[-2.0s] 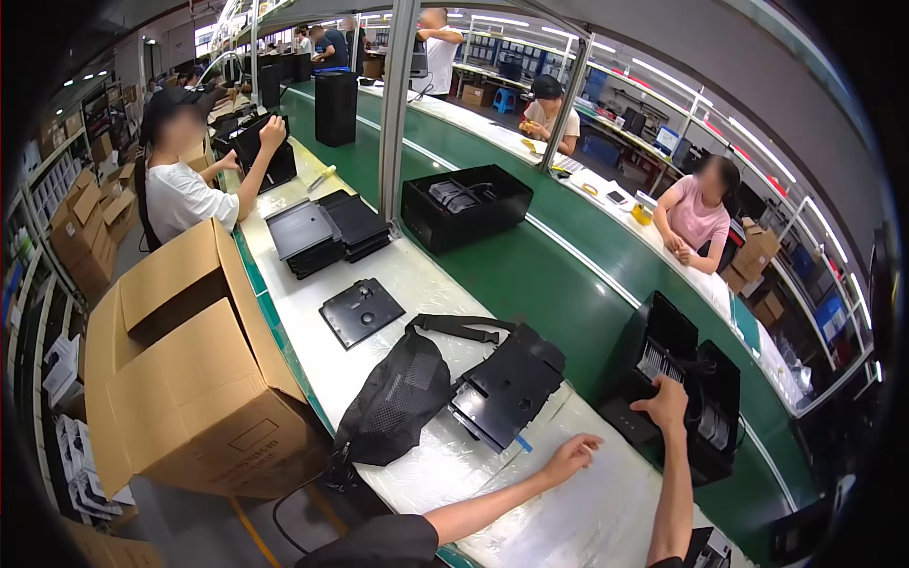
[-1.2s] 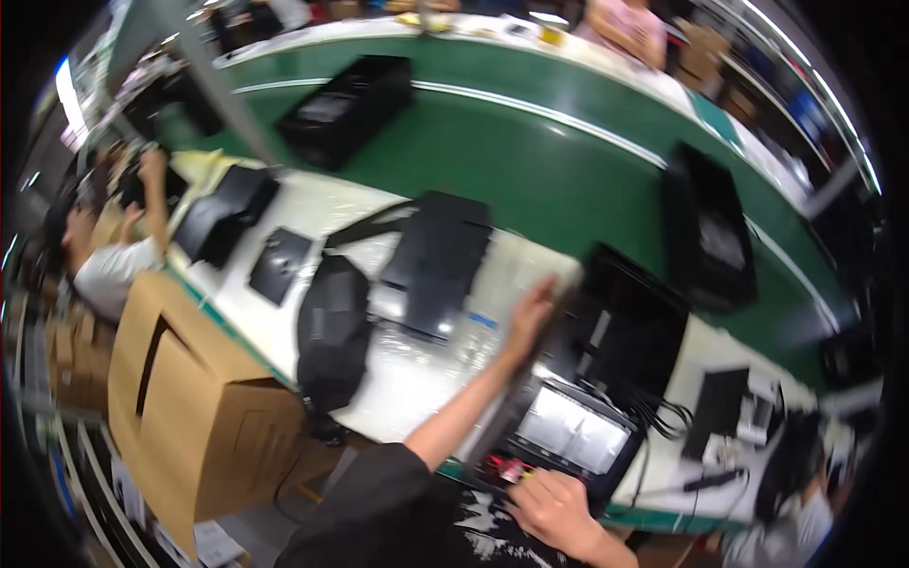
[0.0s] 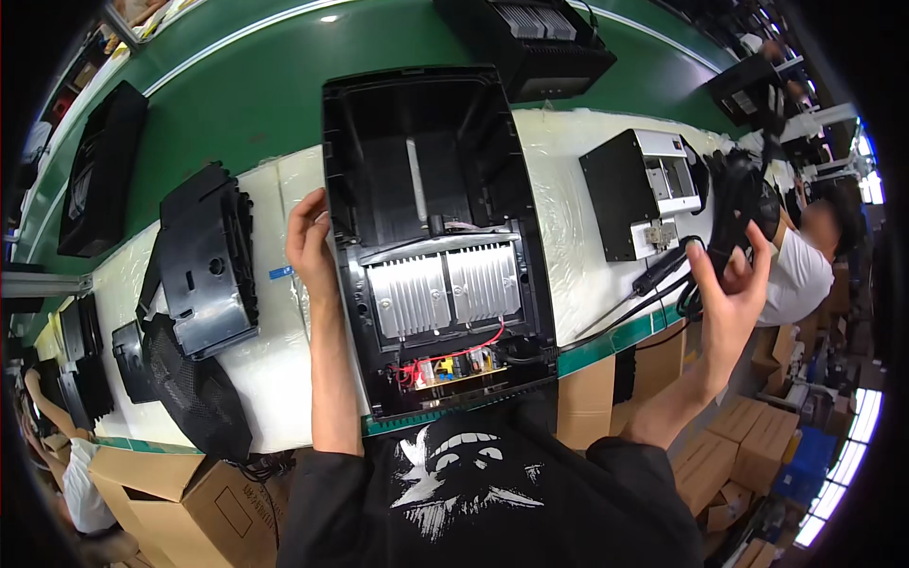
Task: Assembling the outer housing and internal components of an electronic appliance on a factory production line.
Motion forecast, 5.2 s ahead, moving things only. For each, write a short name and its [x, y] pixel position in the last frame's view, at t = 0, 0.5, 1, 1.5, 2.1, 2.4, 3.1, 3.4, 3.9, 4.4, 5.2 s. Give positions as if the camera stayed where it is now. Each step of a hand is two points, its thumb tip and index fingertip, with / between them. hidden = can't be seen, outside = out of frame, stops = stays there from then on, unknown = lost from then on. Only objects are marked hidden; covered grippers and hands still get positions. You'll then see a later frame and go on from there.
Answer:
black plastic divider panel: [206, 260] [206, 260] [206, 260] [206, 260] [206, 260] [200, 256] [402, 201] [507, 177] [425, 173] [432, 180] [416, 190]
bundled black power cord: [717, 248] [656, 329] hidden hidden hidden hidden hidden hidden [590, 349] stops
left hand: [320, 221]/[319, 191] [314, 222]/[315, 202] [321, 229]/[320, 206] [337, 218]/[336, 197] [266, 333]/[229, 283] [228, 332]/[207, 287] [318, 307]/[297, 281] [485, 359]/[518, 307] [316, 206]/[299, 149] [308, 193]/[312, 151] [302, 206]/[296, 168]
right hand: [700, 247]/[738, 220] [658, 321]/[664, 314] [545, 374]/[557, 344] [541, 366]/[531, 308] [561, 307]/[560, 252] [559, 286]/[556, 240] [495, 310]/[559, 184] [532, 312]/[541, 249] [505, 189]/[528, 125] [500, 198]/[522, 146] [497, 196]/[513, 172]

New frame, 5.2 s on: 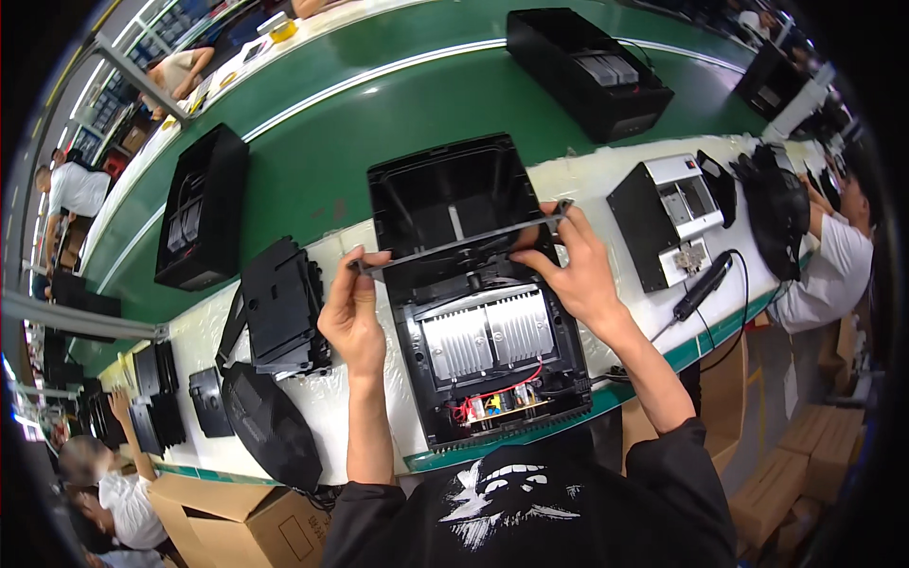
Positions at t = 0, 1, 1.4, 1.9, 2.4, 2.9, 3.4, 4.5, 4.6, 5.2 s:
black plastic divider panel: [462, 253] [471, 271] [497, 267] [491, 272] [491, 270] stops
black electric screwdriver: [702, 287] [702, 287] [702, 287] [702, 287] [725, 291] [835, 305] [814, 224] [733, 481] [693, 486] [663, 469]
left hand: [365, 275]/[357, 244] [399, 297]/[401, 261] [466, 276]/[478, 257] [470, 282]/[475, 268] [470, 283]/[474, 267] [464, 282]/[468, 267] [463, 278]/[466, 263] [467, 280]/[472, 264] stops
right hand: [528, 251]/[540, 228] [528, 265]/[528, 225] [526, 260]/[523, 244] [755, 245]/[766, 253] [739, 268]/[733, 276] [866, 336]/[869, 297] [847, 237]/[823, 174] [732, 547]/[753, 534] [707, 525]/[710, 512] [682, 538]/[687, 443]

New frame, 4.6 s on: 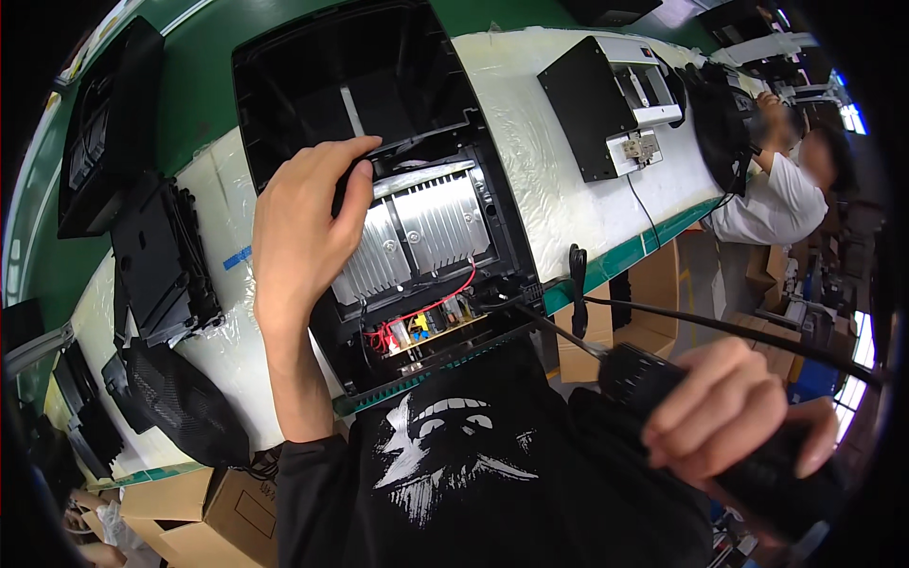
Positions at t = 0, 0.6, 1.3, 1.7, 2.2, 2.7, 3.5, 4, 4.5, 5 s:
black appliance housing with heat sinks: [393, 192] [393, 192] [393, 192] [393, 192] [384, 188] [400, 176] [424, 164] stops
black electric screwdriver: [710, 433] [683, 417] [697, 397] [825, 327] [816, 163] [783, 110] [727, 492] [575, 460] [555, 451] [537, 447]
left hand: [362, 168]/[368, 146] [369, 167]/[374, 145] [373, 161]/[378, 138] [338, 168]/[353, 143] [329, 322]/[282, 246] [348, 313]/[332, 305] [369, 303]/[368, 299] [372, 298]/[376, 297] stops
right hand: [739, 486]/[742, 472] [707, 499]/[725, 392] [718, 401]/[717, 366] [834, 427]/[857, 321] [838, 250]/[817, 163] [803, 78]/[763, 48] unknown

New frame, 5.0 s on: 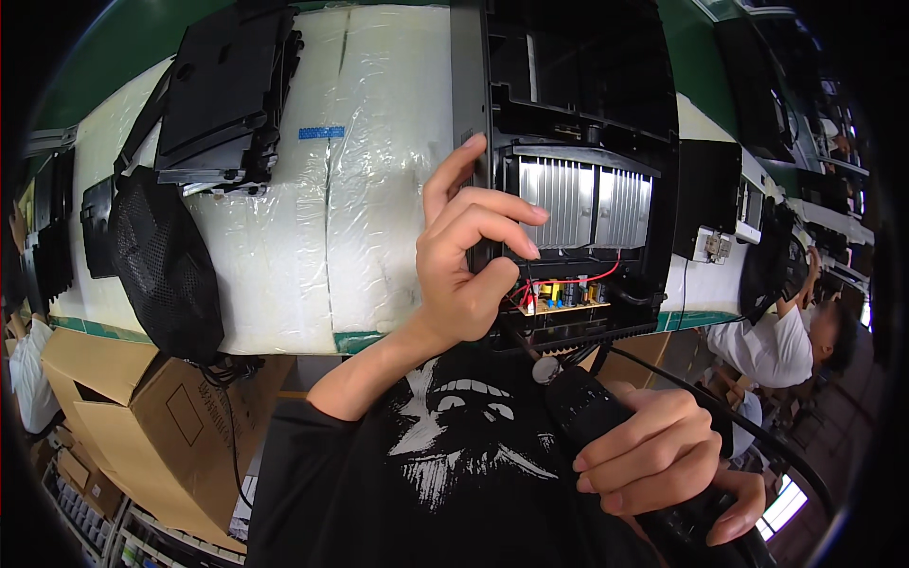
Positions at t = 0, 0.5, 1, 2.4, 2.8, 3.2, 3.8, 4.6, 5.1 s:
black appliance housing with heat sinks: [575, 156] [577, 146] [576, 155] [546, 212] [544, 214] [550, 219] [546, 219] stops
black electric screwdriver: [632, 454] [590, 455] [723, 505] [828, 230] [830, 376] [849, 361] [818, 281] [796, 273] [796, 283]
left hand: [496, 251]/[514, 256] [508, 247]/[511, 259] [498, 245]/[502, 132] [437, 340]/[433, 244] [449, 341]/[443, 234] [448, 339]/[448, 241] [447, 339]/[450, 249] [446, 347]/[443, 254] [447, 344]/[450, 258]
right hand: [645, 531]/[718, 529] [602, 537]/[636, 540] [722, 562]/[765, 520] [854, 238]/[839, 202] unknown

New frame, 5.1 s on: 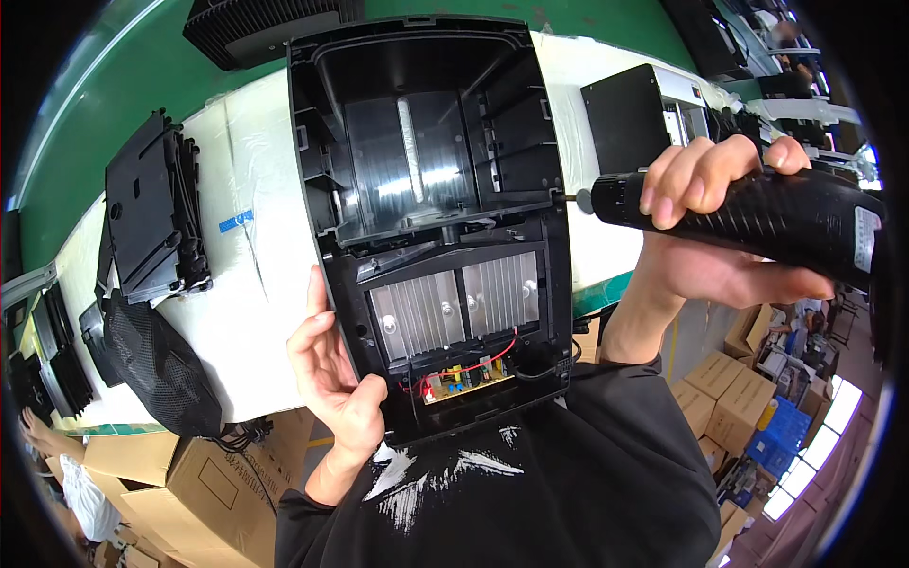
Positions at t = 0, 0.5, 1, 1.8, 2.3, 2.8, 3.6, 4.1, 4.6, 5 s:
black appliance housing with heat sinks: [433, 230] [433, 230] [430, 219] [453, 224] [472, 225] [448, 240] [428, 242] [434, 237] [430, 242] [426, 248]
black electric screwdriver: [739, 216] [827, 320] [801, 320] [791, 133] hidden hidden outside outside outside outside
left hand: [372, 380]/[328, 313] [369, 382]/[310, 278] [362, 377]/[309, 279] [362, 363]/[326, 243] [320, 286]/[365, 162] [338, 284]/[381, 163] [337, 290]/[382, 167] [335, 291]/[381, 167] [330, 292]/[380, 170] [333, 279]/[385, 168]
right hand: [820, 335]/[781, 144] [839, 438]/[865, 329] [816, 400]/[841, 307] [832, 125]/[804, 97] unknown

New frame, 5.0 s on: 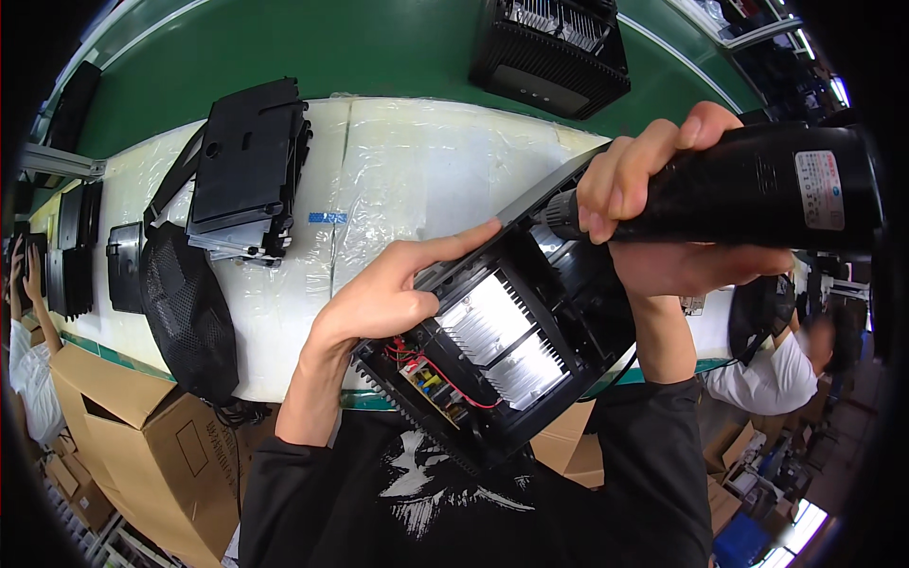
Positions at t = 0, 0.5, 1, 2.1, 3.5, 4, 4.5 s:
black appliance housing with heat sinks: [511, 305] [523, 315] [519, 261] [503, 249] [504, 246] [524, 257] [529, 266]
black electric screwdriver: [710, 192] [795, 218] [781, 466] [601, 394] [786, 380] [798, 289] [783, 347]
left hand: [427, 306]/[496, 231] [428, 280]/[496, 214] [518, 136]/[565, 159] [385, 265]/[391, 213] [416, 351]/[384, 262] [431, 348]/[409, 254] [444, 344]/[418, 249]
right hand: [796, 317]/[686, 127] [841, 352]/[764, 110] [795, 508]/[827, 440] [552, 429]/[580, 376] [804, 445]/[825, 365] [831, 298]/[814, 261] unknown

